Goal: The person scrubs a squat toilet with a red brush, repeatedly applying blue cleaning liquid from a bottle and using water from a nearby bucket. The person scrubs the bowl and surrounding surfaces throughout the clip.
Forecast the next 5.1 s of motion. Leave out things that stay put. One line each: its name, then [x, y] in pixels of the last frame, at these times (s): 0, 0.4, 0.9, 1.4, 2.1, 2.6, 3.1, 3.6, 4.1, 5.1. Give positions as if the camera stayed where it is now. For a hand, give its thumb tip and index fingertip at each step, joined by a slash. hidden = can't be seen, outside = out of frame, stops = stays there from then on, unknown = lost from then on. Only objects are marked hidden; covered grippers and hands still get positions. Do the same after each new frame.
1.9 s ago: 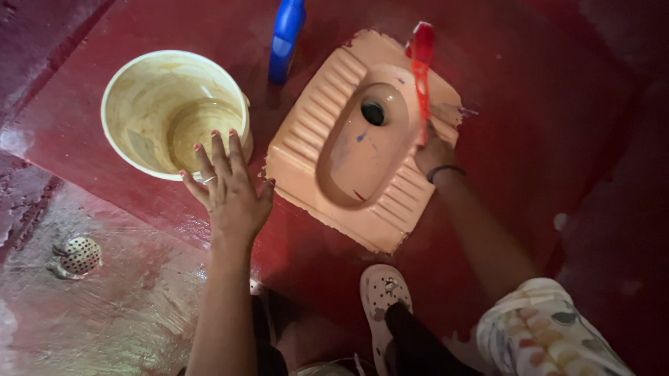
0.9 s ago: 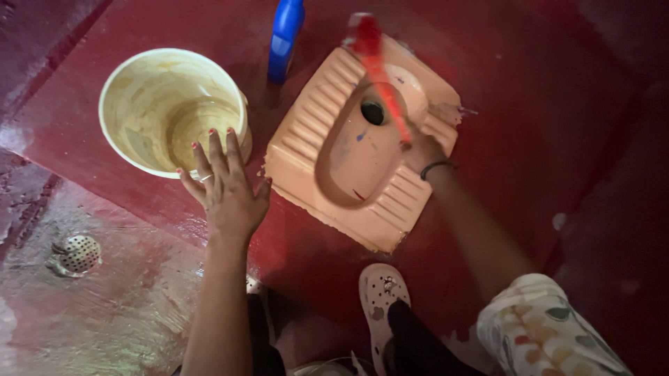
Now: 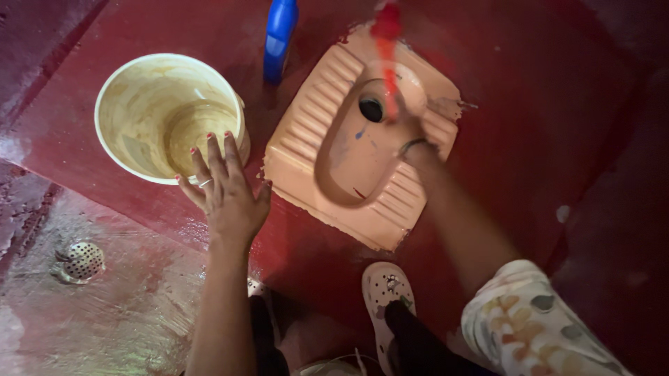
red toilet brush: [389, 68] [408, 93] [429, 112] [444, 131] [481, 148] [481, 145] [494, 146] [470, 141] [476, 152] [382, 138]
right hand: [393, 124]/[397, 94] [405, 149]/[410, 121] [422, 169]/[434, 144] [445, 194]/[455, 167] [507, 204]/[502, 181] [507, 196]/[501, 171] [508, 195]/[506, 175] [496, 187]/[491, 174] [516, 206]/[513, 181] [427, 198]/[424, 171]

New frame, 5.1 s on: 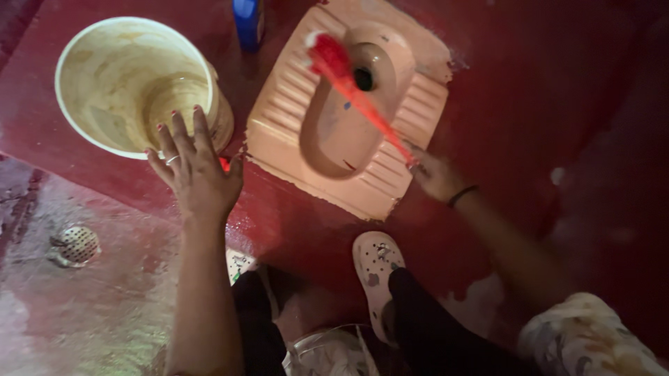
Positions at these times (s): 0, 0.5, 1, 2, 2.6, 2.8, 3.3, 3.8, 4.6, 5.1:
red toilet brush: [363, 104] [353, 95] [350, 102] [319, 142] [327, 163] [341, 149] [377, 146] [370, 100] [372, 123] [369, 116]
right hand: [413, 163]/[409, 136] [390, 149]/[388, 131] [401, 160]/[394, 135] [381, 192]/[369, 168] [403, 211]/[389, 190] [411, 194]/[401, 172] [432, 179]/[424, 160] [408, 159]/[404, 133] [398, 160]/[395, 138] [390, 154]/[388, 137]

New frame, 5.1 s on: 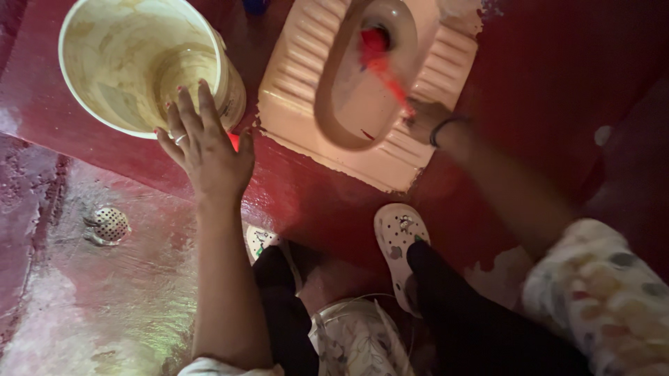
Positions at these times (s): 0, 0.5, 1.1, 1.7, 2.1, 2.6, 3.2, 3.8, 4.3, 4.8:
red toilet brush: [389, 79] [386, 85] [381, 105] [419, 74] [401, 76] [414, 69] [389, 124] [414, 89] [409, 122] [384, 75]
left hand: [250, 133]/[200, 80] [249, 133]/[199, 81] [247, 135]/[199, 80] [249, 133]/[201, 81] [249, 134]/[200, 82] [246, 136]/[200, 83] [248, 135]/[201, 83] [248, 138]/[202, 85] [238, 129]/[190, 78] [285, 172]/[254, 124]
right hand: [412, 120]/[410, 101] [414, 121]/[412, 99] [420, 133]/[414, 113] [423, 131]/[422, 112] [413, 111]/[414, 98] [416, 113]/[412, 95] [432, 147]/[421, 127] [436, 127]/[434, 103] [436, 171]/[434, 145] [392, 114]/[388, 106]

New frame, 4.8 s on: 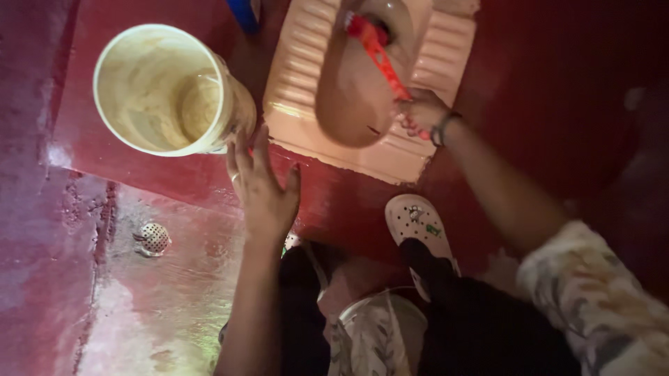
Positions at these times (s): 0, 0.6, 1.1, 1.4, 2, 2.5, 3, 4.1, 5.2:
red toilet brush: [386, 68] [381, 87] [382, 132] [382, 126] [360, 120] [364, 132] [374, 129] [398, 104] [388, 119]
left hand: [294, 170]/[261, 128] [300, 162]/[273, 130] [387, 174]/[391, 180] [397, 167]/[375, 162] [350, 167]/[343, 160] [338, 162]/[339, 153] [341, 170]/[348, 154] [382, 143]/[379, 135] [369, 170]/[366, 151]
right hand: [397, 105]/[393, 98] [394, 135]/[394, 111] [390, 181]/[389, 163] [407, 181]/[403, 151] [520, 140]/[508, 121] [526, 142]/[512, 124] [523, 132]/[514, 109] [510, 135]/[499, 120] [509, 142]/[498, 129]

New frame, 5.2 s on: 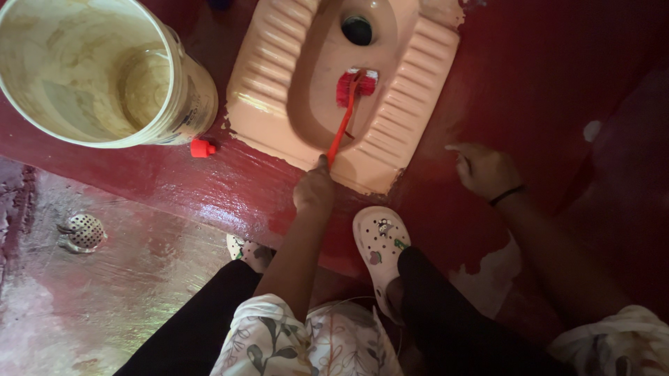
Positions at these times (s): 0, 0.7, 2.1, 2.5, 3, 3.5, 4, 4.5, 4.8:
red toilet brush: [344, 123] [345, 122] [352, 73] [343, 24] [343, 30] [375, 54] [334, 62] [348, 46] [365, 134]
left hand: [322, 176]/[320, 155] [324, 179]/[320, 155] [228, 153]/[240, 139] [223, 158]/[242, 145] [230, 163]/[245, 149] [236, 165]/[250, 151] [236, 165]/[247, 150] [245, 176]/[254, 160] [251, 196]/[256, 179]
right hand: [460, 158]/[451, 144] [459, 158]/[450, 143] [345, 88]/[342, 92] [322, 47]/[324, 55] [329, 56]/[327, 65] [359, 109]/[364, 84] [334, 83]/[331, 98] [352, 60]/[346, 71] [389, 142]/[383, 129]

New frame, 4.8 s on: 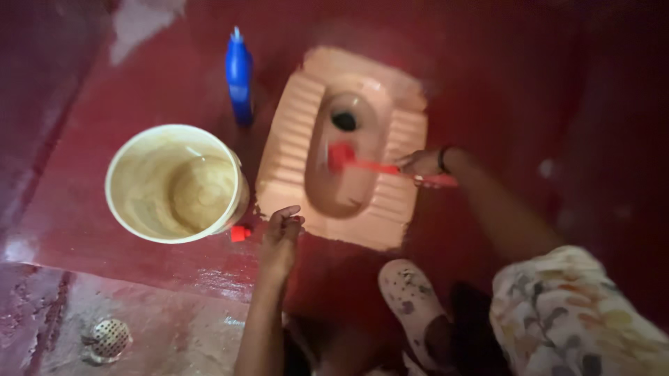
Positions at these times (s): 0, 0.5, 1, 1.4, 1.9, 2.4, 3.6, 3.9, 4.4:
red toilet brush: [378, 167] [409, 113] [442, 72] [434, 71] [399, 100] [401, 107] outside [318, 77] [455, 63]
left hand: [296, 220]/[298, 208] [449, 329]/[444, 313] outside outside [435, 188]/[423, 174] [418, 80]/[420, 107] outside [340, 83]/[324, 81] [502, 184]/[400, 142]
right hand: [399, 170]/[392, 162] [430, 115]/[421, 124] [443, 54]/[442, 58] [439, 52]/[439, 53] [398, 80]/[388, 83] [403, 90]/[386, 98] outside outside [469, 160]/[469, 108]

